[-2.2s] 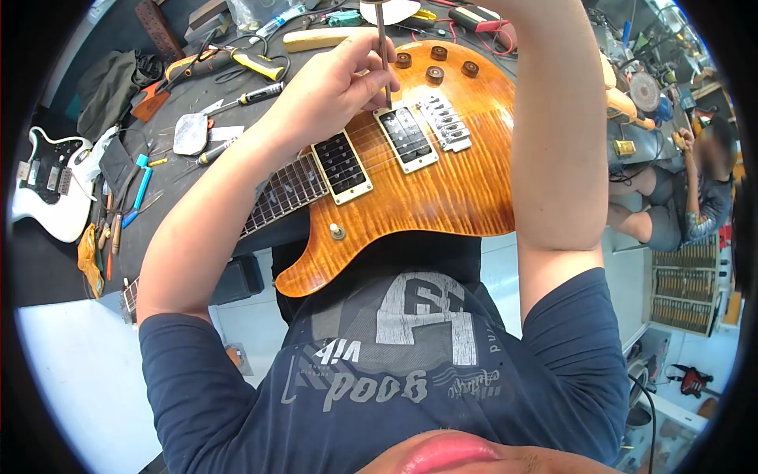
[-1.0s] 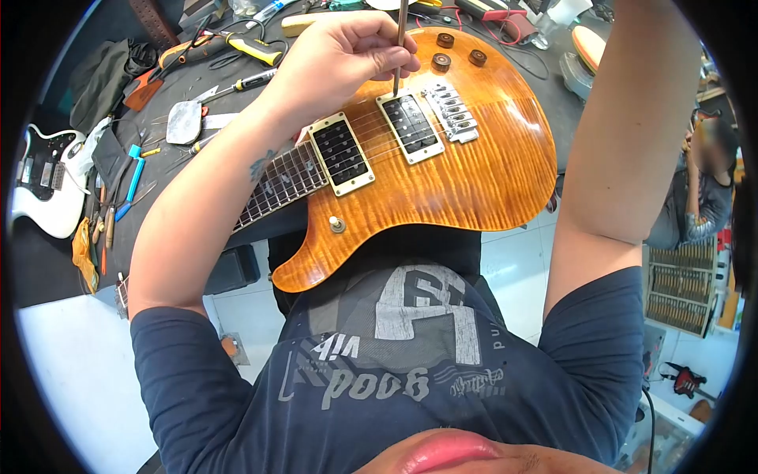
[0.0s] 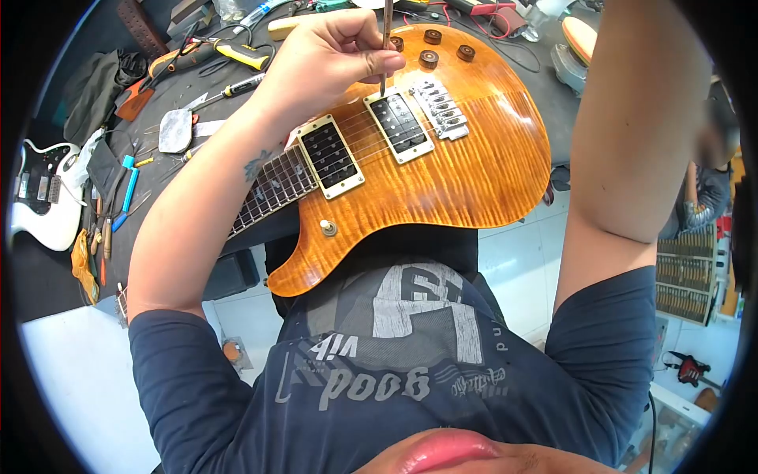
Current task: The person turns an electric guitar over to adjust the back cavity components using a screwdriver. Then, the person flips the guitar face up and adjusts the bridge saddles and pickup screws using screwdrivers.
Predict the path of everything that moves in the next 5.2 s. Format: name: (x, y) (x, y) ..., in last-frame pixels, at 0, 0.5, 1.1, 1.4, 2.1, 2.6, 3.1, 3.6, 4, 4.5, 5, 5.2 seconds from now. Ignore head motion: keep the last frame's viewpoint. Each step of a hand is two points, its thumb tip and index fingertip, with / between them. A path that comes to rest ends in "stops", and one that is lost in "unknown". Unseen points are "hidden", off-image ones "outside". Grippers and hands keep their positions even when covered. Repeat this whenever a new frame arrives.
black and yellow screwdriver: (388, 14) (379, 12) (384, 10) (382, 12) (317, 17) (355, 18) (431, 48) (434, 72) (441, 65) (432, 64) (428, 69) (328, 21)
left hand: (394, 60)/(376, 66) (388, 61)/(388, 54) (396, 69)/(391, 64) (389, 67)/(394, 63) (351, 47)/(359, 50) (394, 71)/(397, 75) (424, 127)/(420, 126) (422, 138)/(419, 136) (442, 126)/(454, 119) (439, 134)/(440, 116) (423, 125)/(430, 124) (373, 85)/(388, 84)

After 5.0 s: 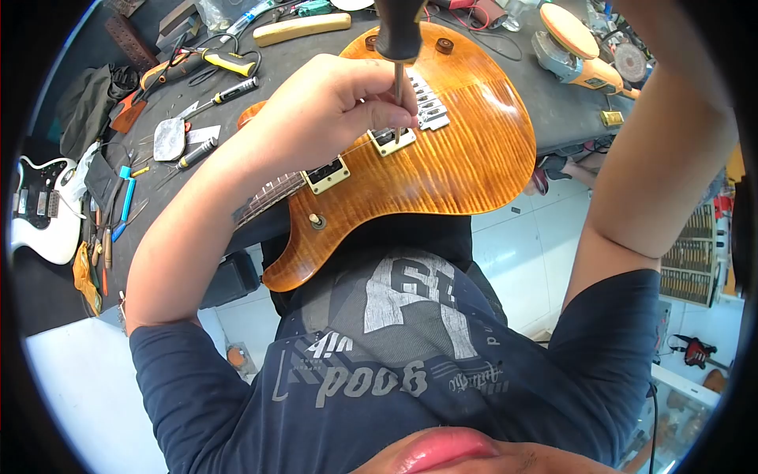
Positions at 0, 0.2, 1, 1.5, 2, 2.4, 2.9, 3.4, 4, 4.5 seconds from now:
black and yellow screwdriver: (399, 62) (300, 25) (134, 115) (187, 77) (228, 52) (247, 41) (248, 45) (250, 48) (241, 54) (247, 55)
left hand: (398, 115)/(405, 114) (346, 81)/(360, 79) (208, 116)/(221, 111) (242, 92)/(245, 93) (265, 88)/(264, 85) (278, 86)/(272, 80) unknown
right hand: outside outside (433, 342)/(412, 318) unknown

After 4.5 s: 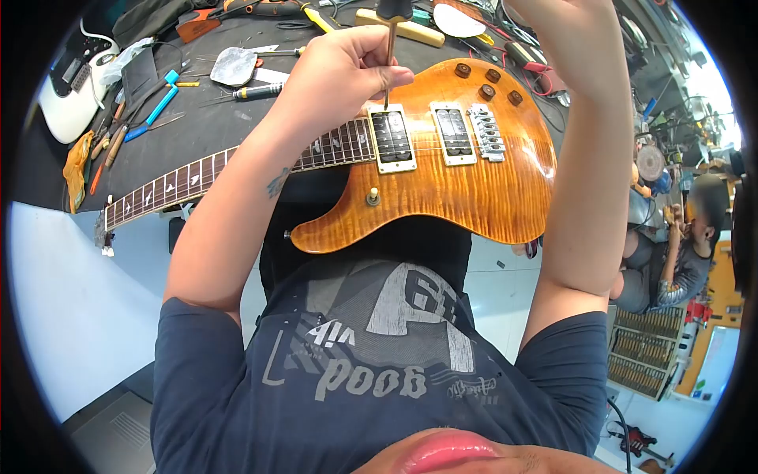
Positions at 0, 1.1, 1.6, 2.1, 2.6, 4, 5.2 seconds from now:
black and yellow screwdriver: (392, 26) (310, 7) (332, 7) (438, 14) (471, 27) (481, 45) (475, 42)
left hand: (402, 72)/(388, 77) (361, 40)/(365, 47) (379, 42)/(382, 49) (461, 53)/(461, 43) (477, 72)/(473, 64) (475, 88)/(476, 80) (478, 74)/(475, 73)
right hand: outside (479, 144)/(467, 119) (472, 149)/(465, 122) (472, 152)/(468, 119) (510, 98)/(512, 82) outside outside

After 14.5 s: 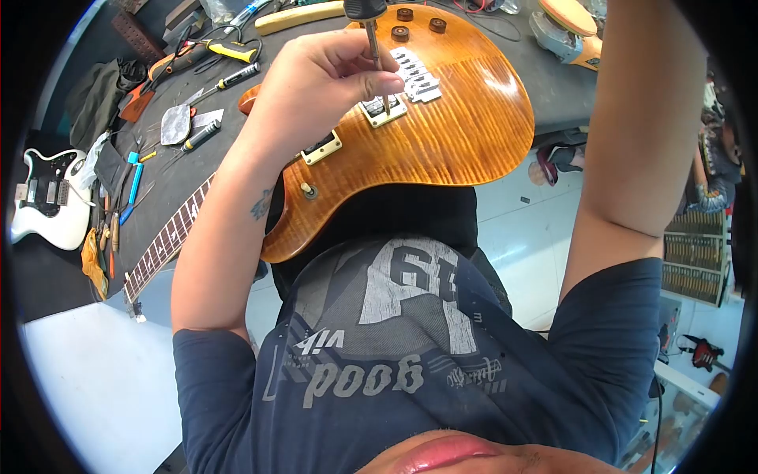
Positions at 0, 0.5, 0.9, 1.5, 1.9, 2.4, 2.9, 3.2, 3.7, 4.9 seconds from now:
black and yellow screwdriver: (370, 24) (368, 26) (360, 23) (161, 94) (123, 129) (143, 122) (153, 122) (142, 119) (157, 105) (260, 79)
left hand: (396, 83)/(398, 71) (390, 85)/(381, 84) (390, 67)/(382, 74) (219, 99)/(227, 103) (195, 123)/(201, 126) (186, 115)/(205, 107) (188, 127)/(210, 110) (190, 122)/(205, 100) (220, 104)/(234, 101) (310, 115)/(300, 118)
right hand: outside (518, 315)/(487, 263) (451, 358)/(469, 315) (545, 447)/(439, 434) (454, 435)/(434, 382) (519, 405)/(472, 346) outside/(456, 431) (428, 400)/(421, 363) (345, 177)/(341, 160) outside

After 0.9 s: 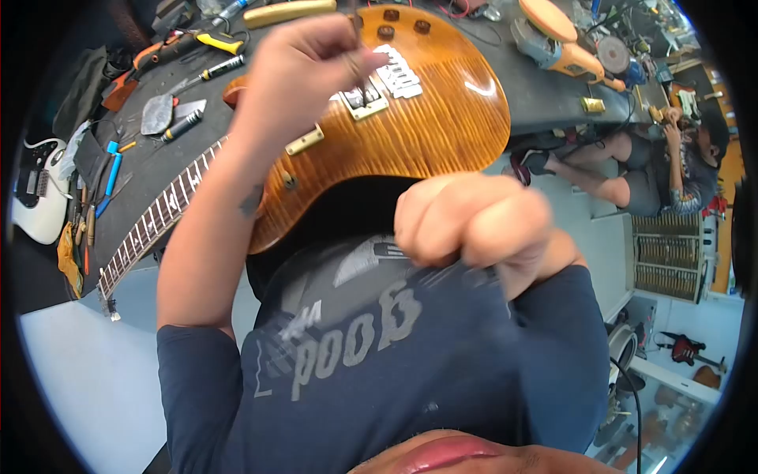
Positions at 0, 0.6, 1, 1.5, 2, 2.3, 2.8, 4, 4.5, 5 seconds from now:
black and yellow screwdriver: (354, 17) (155, 71) (114, 101) (134, 98) (146, 96) (133, 95) (149, 83) (252, 64) (254, 71) (262, 68)
left hand: (378, 59)/(370, 66) (210, 82)/(217, 86) (185, 103)/(190, 107) (177, 94)/(195, 89) (178, 105)/(201, 91) (180, 101)/(196, 82) (211, 86)/(223, 86) (298, 101)/(287, 106) (296, 109)/(288, 110) (295, 102)/(277, 102)
right hand: (445, 327)/(459, 285) (553, 407)/(442, 403) (456, 407)/(429, 353) (522, 363)/(465, 314) (507, 452)/(458, 402) (416, 385)/(406, 347) (328, 164)/(325, 148) outside outside outside

